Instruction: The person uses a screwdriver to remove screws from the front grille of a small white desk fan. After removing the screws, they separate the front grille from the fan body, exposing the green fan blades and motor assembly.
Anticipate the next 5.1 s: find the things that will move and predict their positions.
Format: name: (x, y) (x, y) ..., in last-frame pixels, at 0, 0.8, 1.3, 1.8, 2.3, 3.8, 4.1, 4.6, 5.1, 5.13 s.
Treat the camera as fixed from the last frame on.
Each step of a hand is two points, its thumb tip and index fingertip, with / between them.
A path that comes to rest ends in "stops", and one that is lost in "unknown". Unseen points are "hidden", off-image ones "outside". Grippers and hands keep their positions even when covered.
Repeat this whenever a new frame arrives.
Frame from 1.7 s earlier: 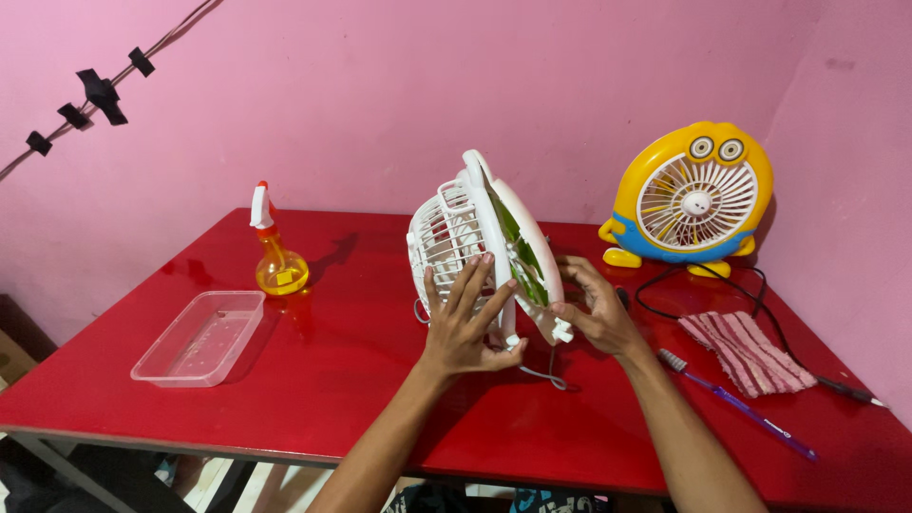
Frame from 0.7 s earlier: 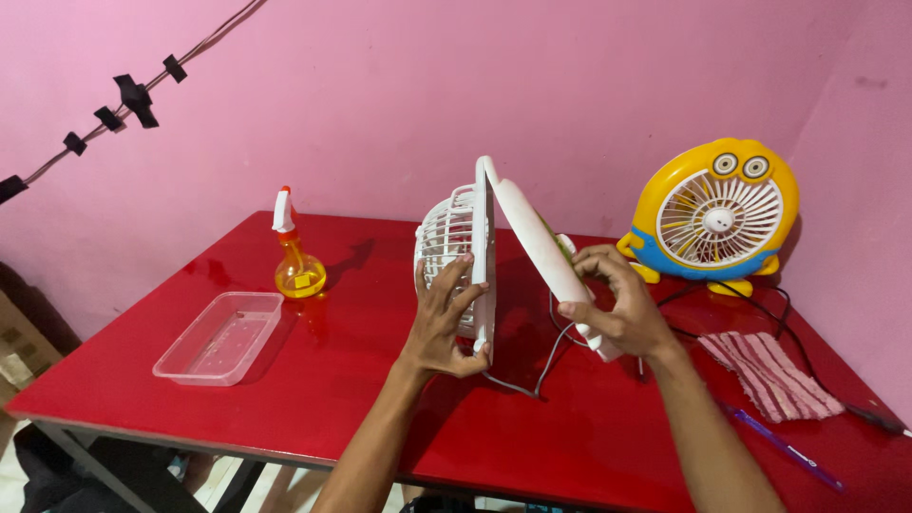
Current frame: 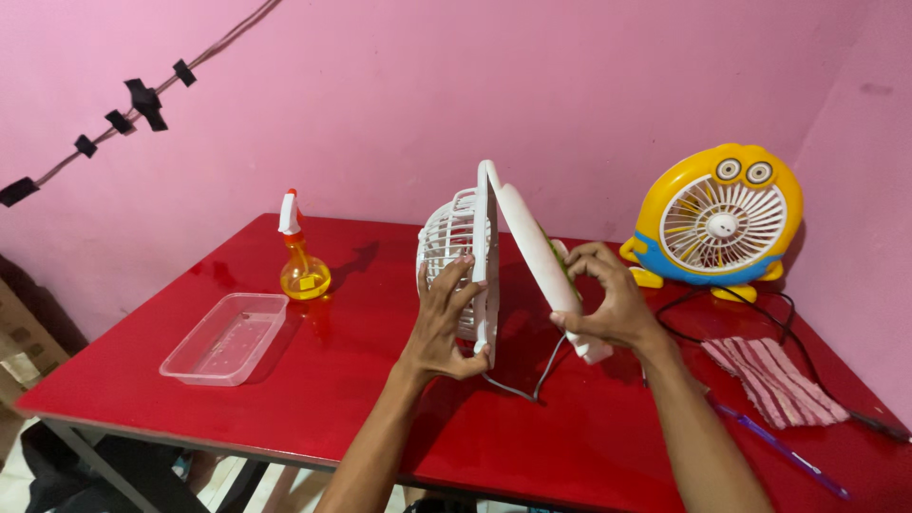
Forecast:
white fan cover with green grille: (539, 262) (521, 271) (512, 271) (508, 275) (508, 276) (522, 275) (519, 268) (533, 256) (563, 250) (566, 251)
small white round knob: (559, 251) (537, 265) (530, 267) (527, 270) (527, 270) (537, 265) (536, 263) hidden hidden hidden
left hand: (488, 350)/(480, 282) (496, 297)/(480, 236) (490, 227)/(488, 183) (492, 231)/(477, 188) (490, 236)/(479, 193) (492, 236)/(483, 195) (485, 236)/(478, 196) (486, 235)/(479, 196) (501, 261)/(473, 201) (502, 261)/(474, 201)
right hand: (555, 320)/(570, 285) (522, 338)/(540, 298) (515, 334)/(533, 295) (518, 212)/(538, 191) (492, 181)/(484, 183) (493, 192)/(490, 181) (500, 182)/(500, 175) (525, 175)/(522, 161) (603, 162)/(585, 153) (608, 162)/(589, 153)

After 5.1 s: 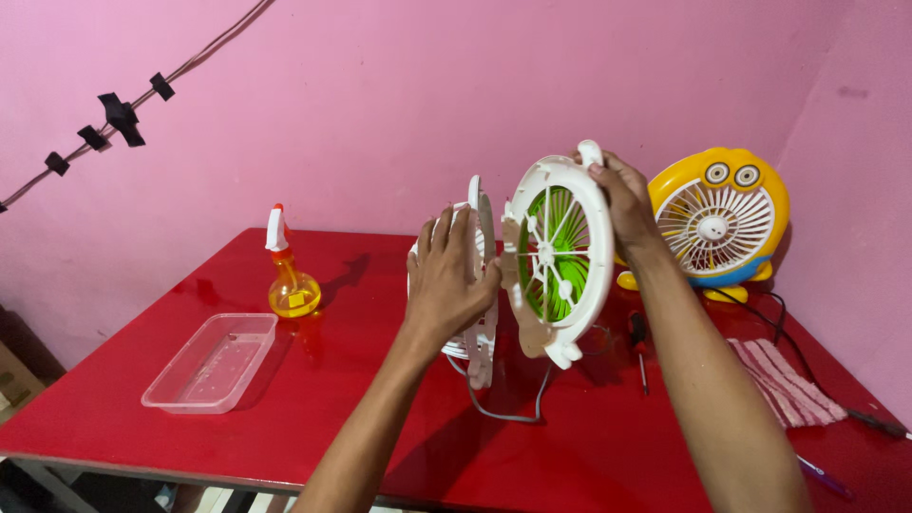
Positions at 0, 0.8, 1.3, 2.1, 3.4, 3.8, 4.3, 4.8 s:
white fan body with blades: (462, 286) (460, 279) (452, 269) (432, 253) stops
white fan cover with green grille: (556, 256) (597, 254) (610, 250) (599, 271) (579, 269) (577, 262) (547, 260) (542, 262)
left hand: (492, 269)/(463, 209) (419, 254)/(446, 207) (400, 234)/(428, 198) (373, 215)/(397, 192) (535, 351)/(525, 275) (548, 329)/(535, 285) (500, 308)/(497, 276) (503, 312)/(488, 268)
right hand: (595, 167)/(576, 159) (672, 186)/(653, 179) (693, 191)/(677, 184) (678, 212)/(657, 200) (601, 234)/(613, 209) (601, 250)/(625, 207) (561, 291)/(584, 261) (543, 294)/(570, 274)

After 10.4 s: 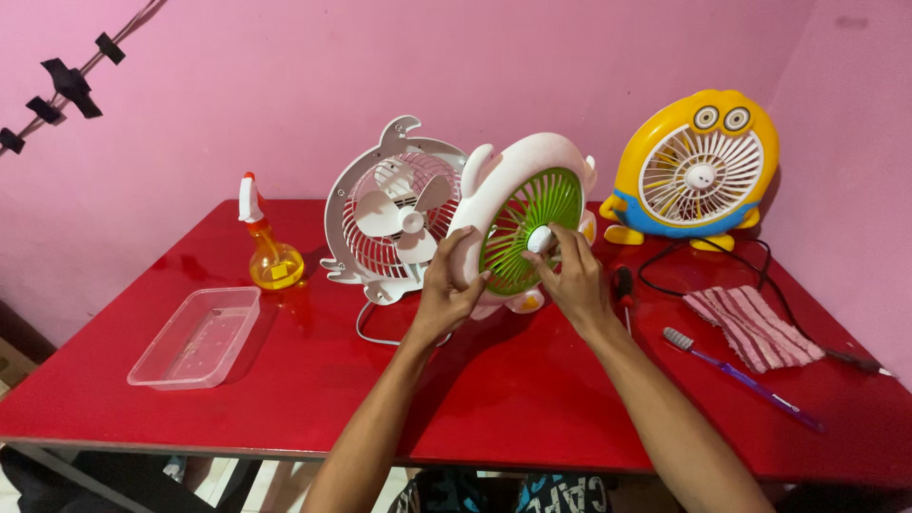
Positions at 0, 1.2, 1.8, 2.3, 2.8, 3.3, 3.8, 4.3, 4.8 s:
small white round knob: (540, 239) (537, 244) (538, 244) (562, 251) (573, 311) (571, 319) stops
left hand: (488, 276)/(469, 230) (486, 276)/(465, 230) (485, 276)/(462, 231) (481, 272)/(455, 226) (478, 272)/(450, 225) (477, 272)/(450, 226) (486, 278)/(465, 233) (485, 290)/(468, 233) (484, 297)/(470, 238)
right hand: (527, 255)/(551, 225) (530, 262)/(542, 230) (530, 265)/(533, 245) (545, 254)/(560, 239) (559, 319)/(572, 301) (549, 313)/(562, 293) (537, 260)/(564, 219) (507, 298)/(550, 222) (498, 306)/(553, 215)

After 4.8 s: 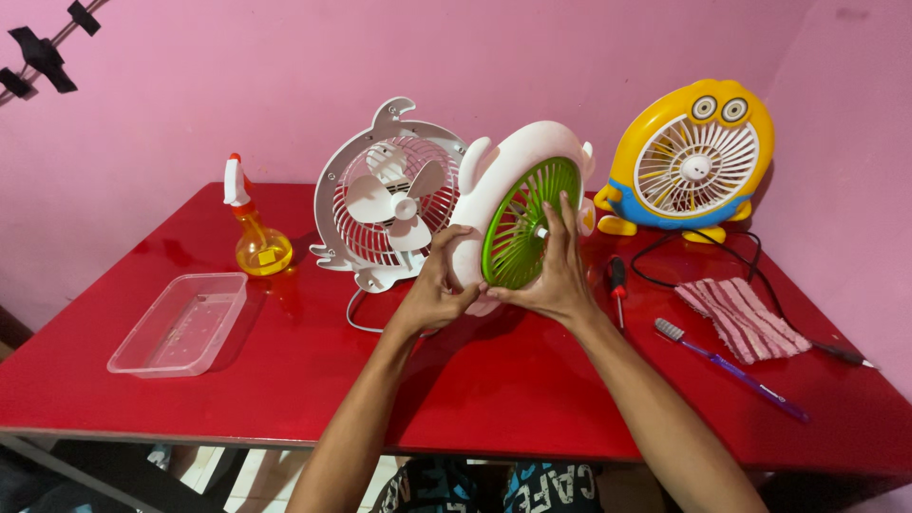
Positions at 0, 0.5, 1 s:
left hand: (478, 285)/(465, 225) (478, 281)/(459, 222) (487, 284)/(440, 207)
right hand: (492, 295)/(551, 204) (511, 273)/(556, 208) (529, 249)/(545, 222)

